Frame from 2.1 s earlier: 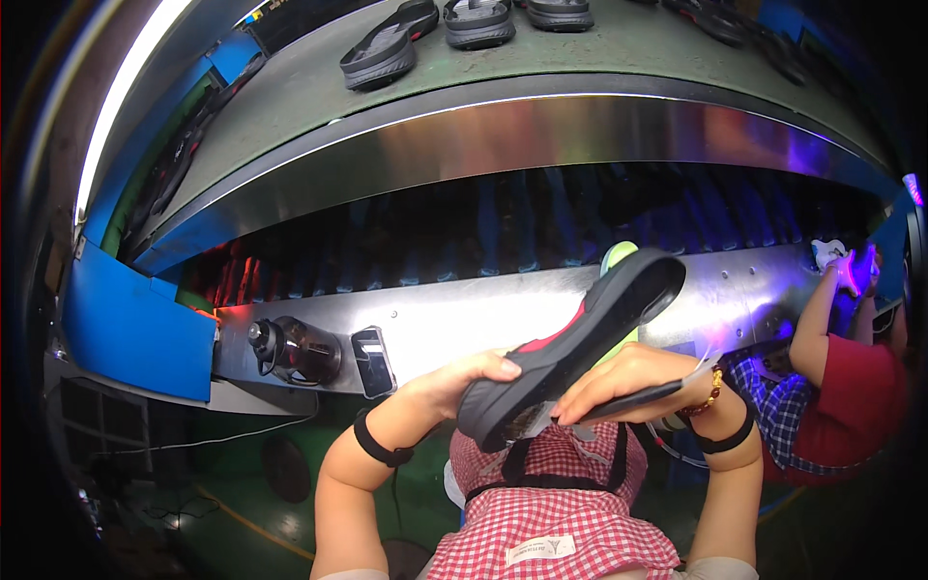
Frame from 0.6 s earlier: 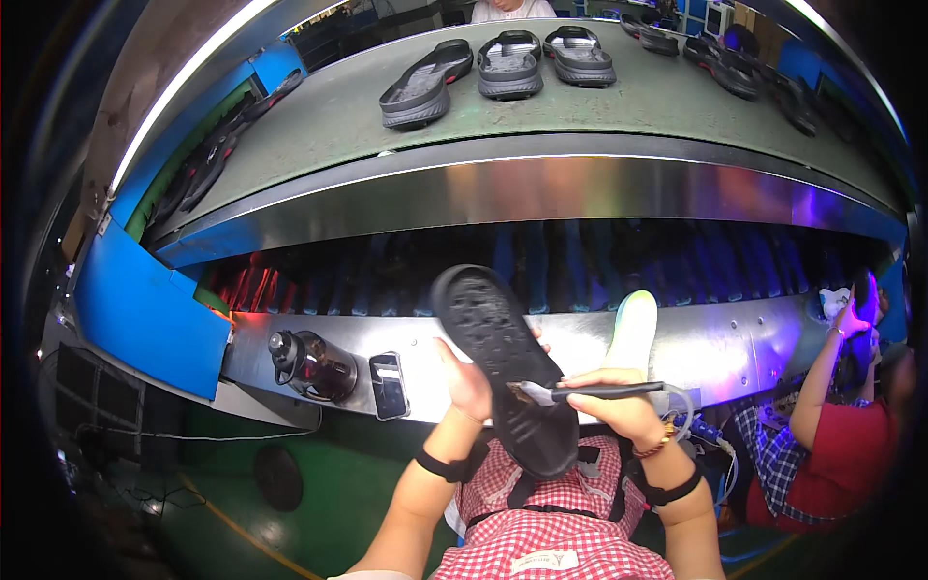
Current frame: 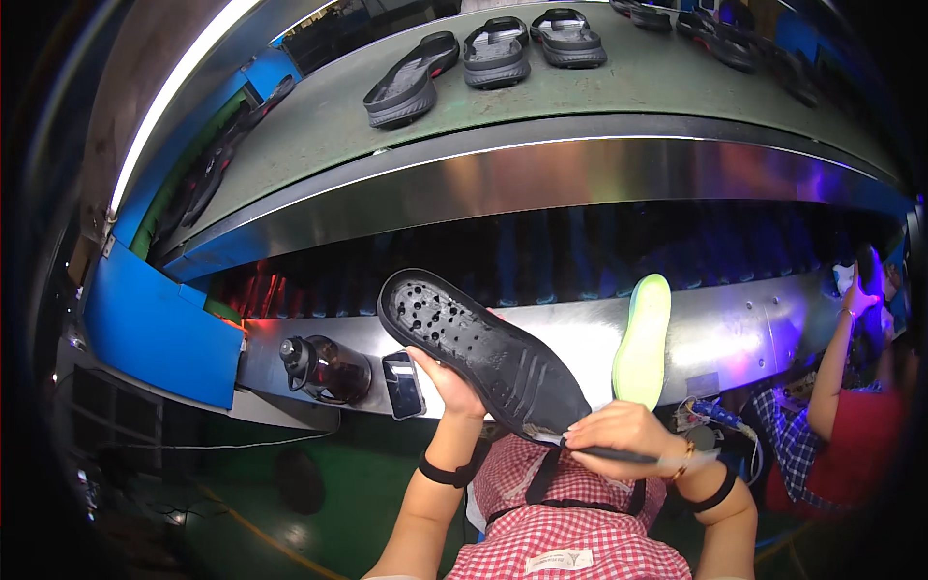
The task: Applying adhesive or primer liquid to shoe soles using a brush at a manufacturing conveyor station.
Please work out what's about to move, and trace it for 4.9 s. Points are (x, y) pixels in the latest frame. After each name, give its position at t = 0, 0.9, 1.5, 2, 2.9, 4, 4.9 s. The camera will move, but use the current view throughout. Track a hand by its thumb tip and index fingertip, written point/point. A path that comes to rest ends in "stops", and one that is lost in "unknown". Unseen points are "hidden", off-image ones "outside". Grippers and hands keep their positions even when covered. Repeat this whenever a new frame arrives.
glue brush with feed tube: (592, 449) (609, 430) (629, 402) (605, 445) (641, 456) (686, 400) (637, 374)
black shoe sole with red accent: (490, 360) (439, 354) (445, 321) (506, 272) (608, 375) (584, 393) (575, 345)
left hand: (406, 345)/(468, 306) (353, 371)/(422, 280) (342, 332)/(419, 258) (434, 379)/(532, 322) (546, 369)/(588, 373) (521, 401)/(549, 406) (514, 368)/(559, 365)
right hand: (579, 452)/(572, 443) (597, 445)/(586, 430) (623, 416)/(612, 399) (592, 465)/(578, 447) (623, 472)/(598, 467) (680, 413)/(654, 408) (624, 380)/(616, 371)

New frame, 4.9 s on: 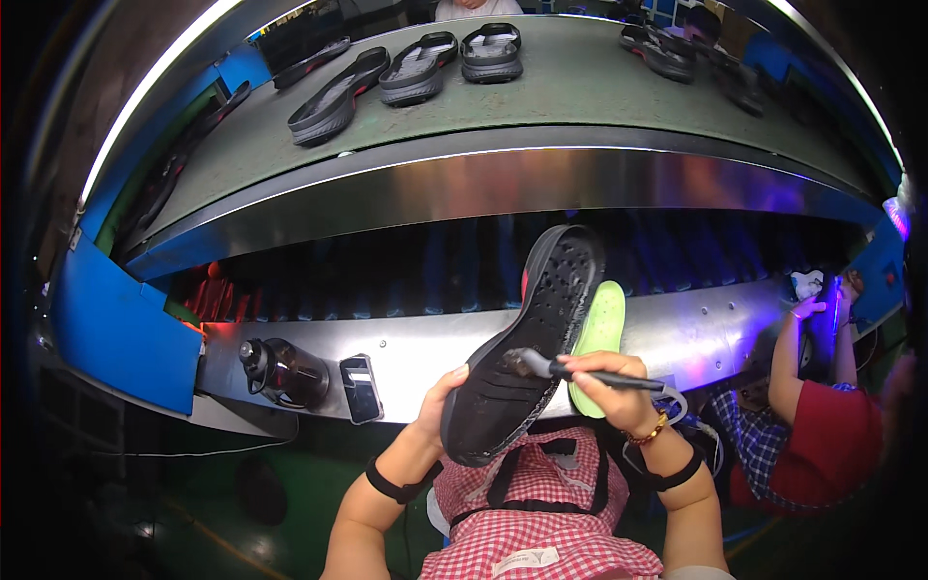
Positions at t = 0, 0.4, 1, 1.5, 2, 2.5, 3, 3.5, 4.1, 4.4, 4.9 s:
glue brush with feed tube: (586, 374) (564, 354) (641, 363) (607, 345) (626, 350) (611, 365) (592, 333) (548, 381) (578, 418) (586, 424) (587, 418)
black shoe sole with red accent: (525, 348) (526, 365) (336, 227) (177, 175) stops
black shoe sole with red accent: (336, 97) (336, 97) (336, 97) (343, 96) (325, 179) (479, 369) (546, 376) (520, 355) (521, 367) (500, 352) (444, 333)
left hand: (464, 369)/(509, 366) (483, 378)/(519, 376) (255, 290)/(329, 246) (335, 140)/(314, 124) (267, 244)/(284, 209) (437, 383)/(502, 363) (486, 357)/(557, 344) (468, 349)/(514, 327) (453, 355)/(523, 331) (440, 352)/(525, 327) (386, 360)/(487, 303)
right hand: (573, 380)/(565, 371) (558, 361)/(557, 341) (679, 342)/(652, 351) (628, 333)/(609, 330) (631, 353)/(627, 340) (607, 371)/(600, 356) (581, 337)/(574, 321) (538, 383)/(534, 369) (559, 419)/(550, 401) (568, 427)/(561, 412) (576, 433)/(570, 422)

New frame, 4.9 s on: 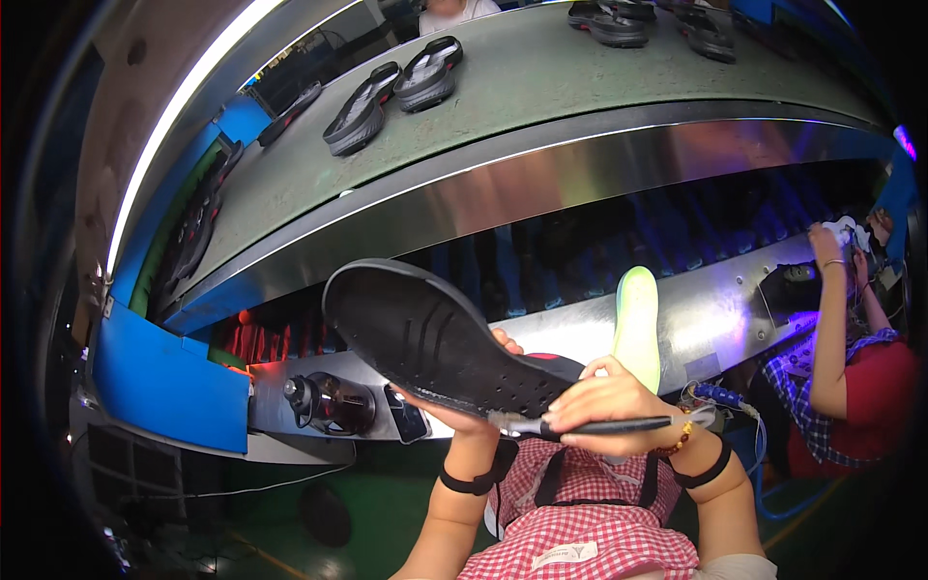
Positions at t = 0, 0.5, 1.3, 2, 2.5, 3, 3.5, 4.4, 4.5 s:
glue brush with feed tube: (583, 426) (617, 401) (608, 398) (620, 436) (639, 436) (645, 432) (638, 393) (585, 459) (585, 456)
black shoe sole with red accent: (447, 352) (437, 348) (447, 289) (596, 359) (577, 391) (553, 386) (532, 373) (480, 366) (479, 367)
left hand: (388, 386)/(473, 322) (365, 387)/(455, 318) (414, 410)/(491, 305) (528, 406)/(569, 370) (513, 405)/(558, 391) (466, 392)/(522, 384) (422, 389)/(475, 379) (407, 368)/(469, 323) (407, 368)/(471, 322)
right hand: (574, 442)/(563, 432) (602, 435)/(592, 417) (606, 419)/(596, 398) (612, 462)/(592, 455) (623, 449)/(600, 441) (635, 442)/(618, 437) (631, 413)/(621, 398) (571, 457)/(564, 451) (575, 455)/(567, 448)

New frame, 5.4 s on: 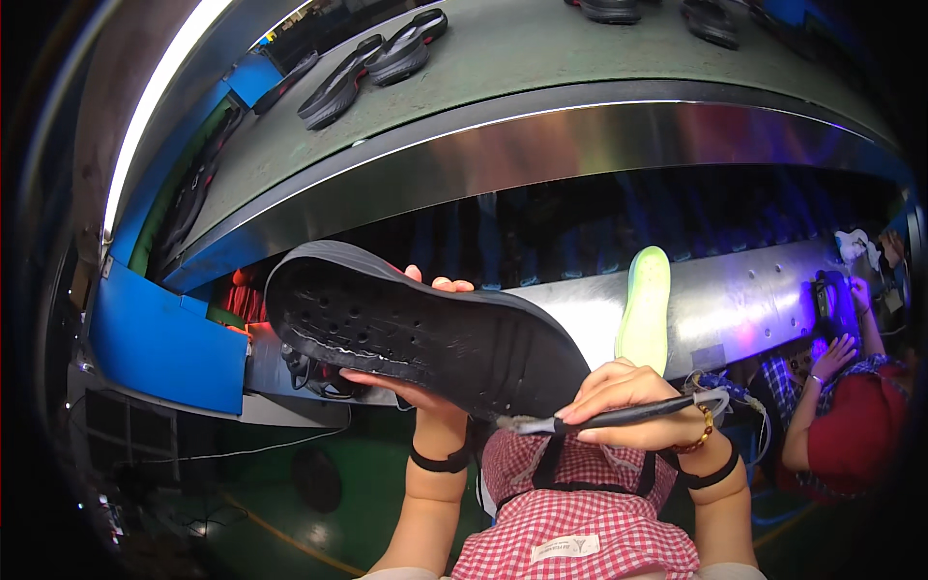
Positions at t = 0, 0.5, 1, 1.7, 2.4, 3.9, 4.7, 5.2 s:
glue brush with feed tube: (597, 419) (624, 390) (590, 413) (617, 433) (628, 428) (681, 383) (607, 338) (643, 270)
black shoe sole with red accent: (428, 338) (424, 322) (478, 266) (596, 286) (586, 356) (558, 365) (581, 315) (567, 321)
left hand: (337, 374)/(414, 270) (324, 360)/(416, 251) (430, 366)/(523, 298) (497, 342)/(559, 321) (540, 356)/(579, 355) (499, 386)/(532, 374) (543, 353)/(561, 330) (519, 354)/(555, 349)
right hand: (591, 435)/(578, 416) (618, 410)/(607, 391) (581, 426)/(570, 406) (599, 446)/(581, 432) (630, 438)/(600, 437) (663, 402)/(648, 386) (582, 342)/(580, 344) (635, 275)/(631, 261)

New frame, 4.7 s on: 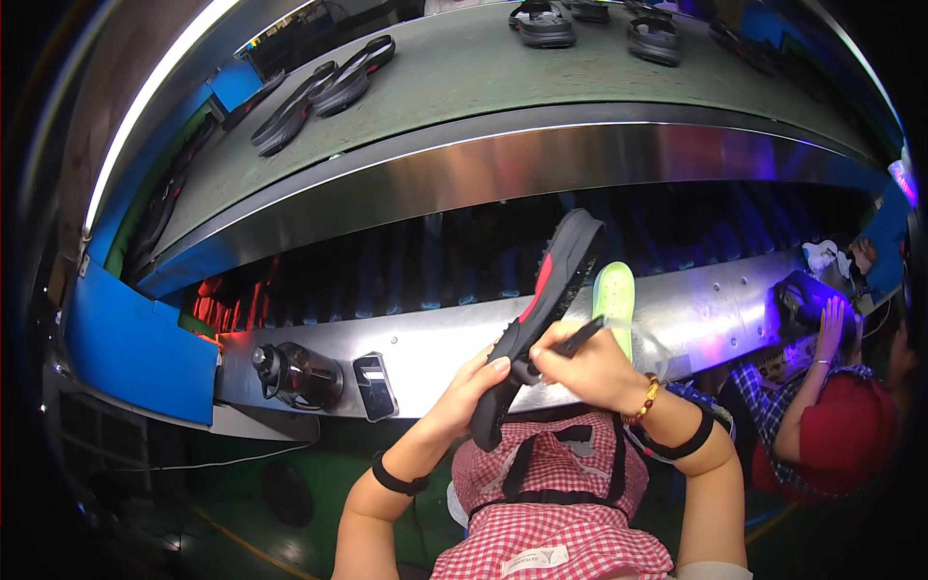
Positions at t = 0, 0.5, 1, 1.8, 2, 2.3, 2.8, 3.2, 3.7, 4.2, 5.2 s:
glue brush with feed tube: (566, 347) (601, 283) (589, 332) (614, 331) (611, 333) (614, 337) (638, 339) (657, 340) (580, 340) (563, 305) (577, 362)
black shoe sole with red accent: (539, 325) (527, 331) (512, 326) (197, 174) stops
black shoe sole with red accent: (291, 110) (291, 110) (291, 110) (291, 110) (291, 110) (289, 120) (394, 77) (384, 206) (523, 360) (539, 366) (523, 358)
left hand: (503, 361)/(522, 341) (481, 363)/(516, 359) (462, 355)/(512, 347) (194, 211)/(223, 178) (266, 142)/(239, 143) (300, 135)/(283, 144) (371, 119)/(368, 130) (341, 327)/(400, 270) (454, 368)/(528, 337) (464, 359)/(547, 334) (443, 350)/(510, 320)
right hand: (541, 350)/(539, 353) (593, 287)/(589, 273) (577, 346)/(572, 328) (631, 325)/(618, 317) (619, 323)/(606, 314) (618, 323)/(603, 314) (635, 344)/(625, 332) (656, 351)/(655, 330) (573, 351)/(564, 338) (545, 311)/(539, 298) (555, 396)/(546, 376)

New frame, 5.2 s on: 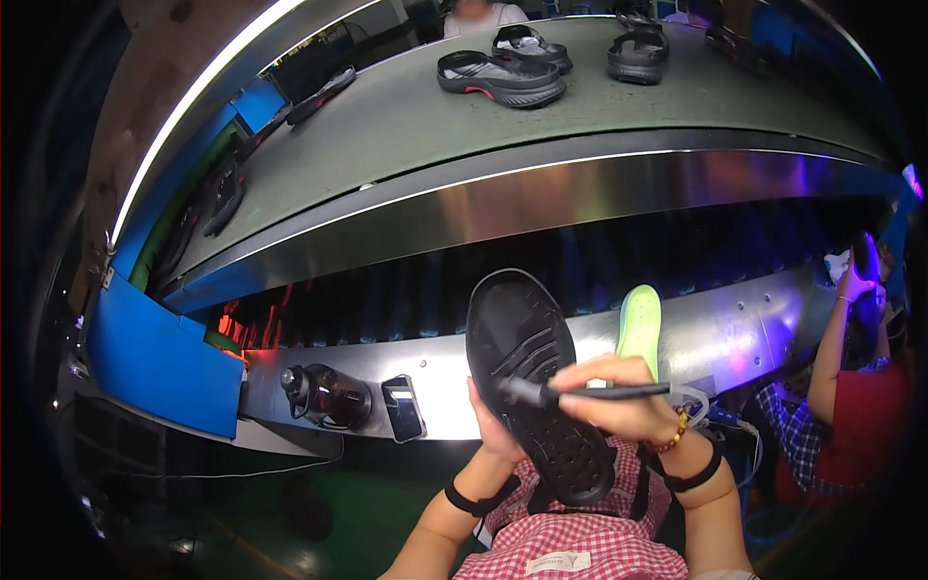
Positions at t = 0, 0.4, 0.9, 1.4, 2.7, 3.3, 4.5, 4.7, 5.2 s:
glue brush with feed tube: (583, 391) (577, 421) (595, 419) (615, 439) (607, 458) (627, 446) (594, 432) (594, 412) (578, 461)
black shoe sole with red accent: (534, 386) (497, 360) (450, 355) (436, 351) (595, 369) (568, 401) (508, 402) (536, 413) (475, 393)
left hand: (458, 376)/(523, 348) (423, 376)/(517, 333) (381, 387)/(469, 323) (359, 385)/(455, 319) (530, 411)/(571, 386) (502, 414)/(538, 403) (457, 367)/(517, 348) (469, 375)/(546, 358) (391, 383)/(458, 330)
right hand: (561, 424)/(552, 405) (567, 435)/(558, 421) (577, 447)/(568, 431) (601, 448)/(591, 428) (608, 473)/(587, 467) (625, 462)/(604, 455) (589, 449)/(581, 431) (576, 420)/(571, 406) (568, 470)/(561, 458)

